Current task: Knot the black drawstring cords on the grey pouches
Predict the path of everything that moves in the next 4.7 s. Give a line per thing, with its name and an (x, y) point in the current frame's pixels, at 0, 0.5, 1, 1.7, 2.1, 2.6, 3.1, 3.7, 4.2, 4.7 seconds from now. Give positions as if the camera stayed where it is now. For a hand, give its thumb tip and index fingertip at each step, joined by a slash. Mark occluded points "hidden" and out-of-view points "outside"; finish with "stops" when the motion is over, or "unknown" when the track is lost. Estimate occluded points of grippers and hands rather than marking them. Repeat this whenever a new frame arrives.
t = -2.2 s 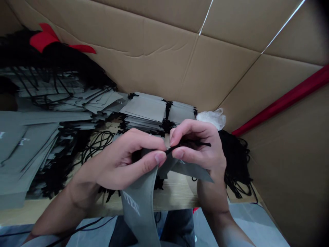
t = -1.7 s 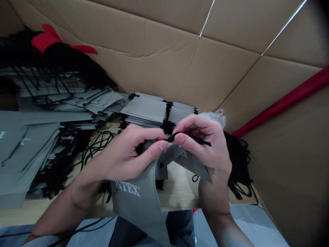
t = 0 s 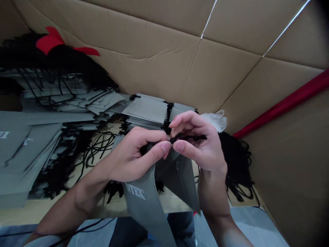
grey INTEX drawstring pouch: (145, 199) (136, 200) (94, 185) (152, 150) (156, 164) (158, 167) (139, 200) (162, 149) (150, 152) (150, 153)
small grey drawstring pouch: (184, 177) (206, 169) (196, 176) (193, 162) (193, 166) (189, 162) (186, 170) (210, 169) (189, 157) (194, 181)
stack of grey drawstring pouches: (160, 169) (160, 169) (160, 169) (160, 169) (160, 169) (160, 169) (160, 169) (160, 169) (160, 169) (135, 173)
left hand: (171, 142)/(161, 160) (169, 136)/(166, 153) unknown
right hand: (168, 151)/(172, 131) (197, 134)/(184, 137) (154, 151)/(156, 141) (170, 137)/(175, 129) (166, 142)/(174, 129) (164, 147)/(169, 138) (176, 145)/(175, 139) (184, 133)/(186, 135) (161, 137)/(164, 132) (167, 160)/(168, 154)

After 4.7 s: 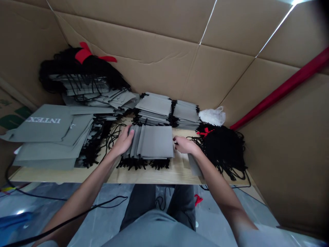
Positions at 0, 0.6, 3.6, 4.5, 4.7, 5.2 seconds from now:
small grey drawstring pouch: (194, 163) (183, 168) (200, 139) (192, 135) (190, 143) (194, 142)
grey INTEX drawstring pouch: (186, 111) (186, 111) (184, 110) (189, 100) (161, 105) (159, 125)
right hand: (171, 147)/(172, 142) (163, 146)/(167, 141) (182, 116)/(184, 114) (196, 102)/(193, 105) (175, 120)/(167, 123) (174, 118)/(177, 106)

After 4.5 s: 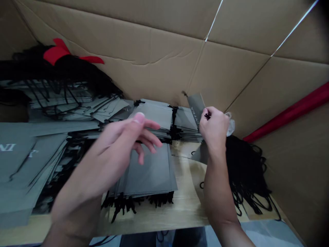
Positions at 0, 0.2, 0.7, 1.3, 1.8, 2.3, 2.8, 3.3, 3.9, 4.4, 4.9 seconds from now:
small grey drawstring pouch: (202, 154) (214, 193) (221, 193) (207, 202) (211, 196) (216, 186) hidden hidden hidden (224, 199) (220, 198)
grey INTEX drawstring pouch: (196, 110) (162, 128) (162, 168) (169, 146) hidden hidden hidden hidden (198, 198) hidden hidden
left hand: (147, 115)/(152, 126) (157, 99)/(170, 118) (163, 130)/(166, 119) (174, 135)/(173, 125) (172, 141)/(177, 148) (186, 149)/(191, 146) (177, 148)/(183, 143) (174, 150)/(188, 155) (167, 161)/(178, 165) (176, 164)/(177, 169) (170, 158)/(176, 161)
right hand: (206, 112)/(201, 115) (183, 146)/(171, 150) (183, 144)/(186, 125) (176, 149)/(172, 151) (181, 145)/(182, 127) (185, 141)/(187, 141) (184, 152)/(185, 151) (189, 151)/(189, 153) (186, 158)/(185, 161) (180, 166)/(185, 163) (186, 156)/(184, 156)

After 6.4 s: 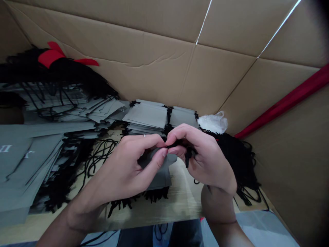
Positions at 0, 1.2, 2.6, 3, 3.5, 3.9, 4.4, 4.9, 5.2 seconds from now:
grey INTEX drawstring pouch: (162, 159) (159, 189) (163, 177) (164, 178) (160, 198) (159, 201) (158, 195) (156, 189) (151, 197)
left hand: (167, 152)/(166, 160) (170, 166)/(152, 184) (164, 138)/(171, 131) (167, 141)/(172, 140) (159, 147)/(169, 154) (163, 146)/(166, 152) (159, 145)/(172, 151) (156, 146)/(169, 151) (162, 139)/(167, 144)
right hand: (168, 148)/(168, 148) (168, 184)/(174, 163) (173, 140)/(183, 135) (176, 139)/(173, 139) (172, 150)/(173, 149) (170, 151)/(171, 149) (174, 148)/(175, 147) (173, 151)/(172, 148) (173, 148)/(174, 147)

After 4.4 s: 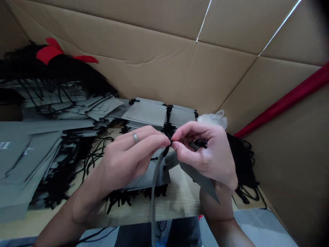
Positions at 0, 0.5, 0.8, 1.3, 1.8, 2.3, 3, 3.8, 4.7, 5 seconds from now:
small grey drawstring pouch: (202, 180) (200, 181) (200, 182) hidden hidden hidden (196, 173) (199, 179) (190, 172) (203, 182)
grey INTEX drawstring pouch: (155, 192) (154, 186) (148, 194) (144, 191) (149, 204) (159, 192) (156, 175) (153, 187) (157, 186) (157, 182)
left hand: (157, 142)/(170, 148) (154, 143)/(167, 149) (160, 136)/(165, 141) (162, 147)/(167, 148) (162, 146)/(163, 149) (171, 146)/(169, 155) (162, 143)/(158, 157) (164, 156)/(148, 173) (164, 154)/(154, 170) (163, 151)/(156, 168)
right hand: (172, 146)/(173, 144) (171, 149)/(170, 146) (171, 145)/(172, 144) (174, 142)/(172, 144) (175, 148)/(178, 150) (176, 142)/(181, 131) (166, 143)/(176, 140) (160, 164)/(172, 153) (168, 153)/(176, 147) (157, 169)/(168, 151)

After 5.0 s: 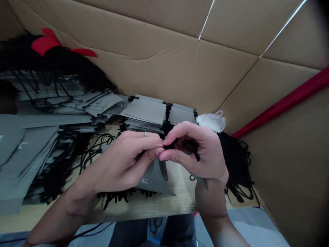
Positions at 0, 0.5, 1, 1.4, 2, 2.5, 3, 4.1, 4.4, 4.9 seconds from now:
small grey drawstring pouch: (200, 180) (188, 174) (182, 171) (185, 173) (190, 176) (194, 178) (184, 170) (189, 164) (196, 170) (196, 172)
grey INTEX drawstring pouch: (154, 180) (151, 196) (159, 177) (166, 175) (155, 196) (151, 180) (155, 181) (145, 208) (156, 192) (156, 185)
left hand: (161, 149)/(154, 165) (164, 163)/(151, 180) (164, 141)/(165, 142) (158, 144)/(162, 145) (165, 146)/(170, 148) (164, 144)/(163, 151) (161, 143)/(151, 159) (154, 144)/(154, 155) (164, 141)/(167, 148) (167, 141)/(167, 146)
right hand: (155, 166)/(166, 149) (165, 169)/(169, 150) (160, 151)/(168, 140) (159, 149)/(165, 143) (159, 156)/(165, 150) (151, 154)/(164, 146) (160, 153)/(162, 149) (162, 145)/(169, 138) (165, 147)/(172, 133) (161, 145)/(169, 138)

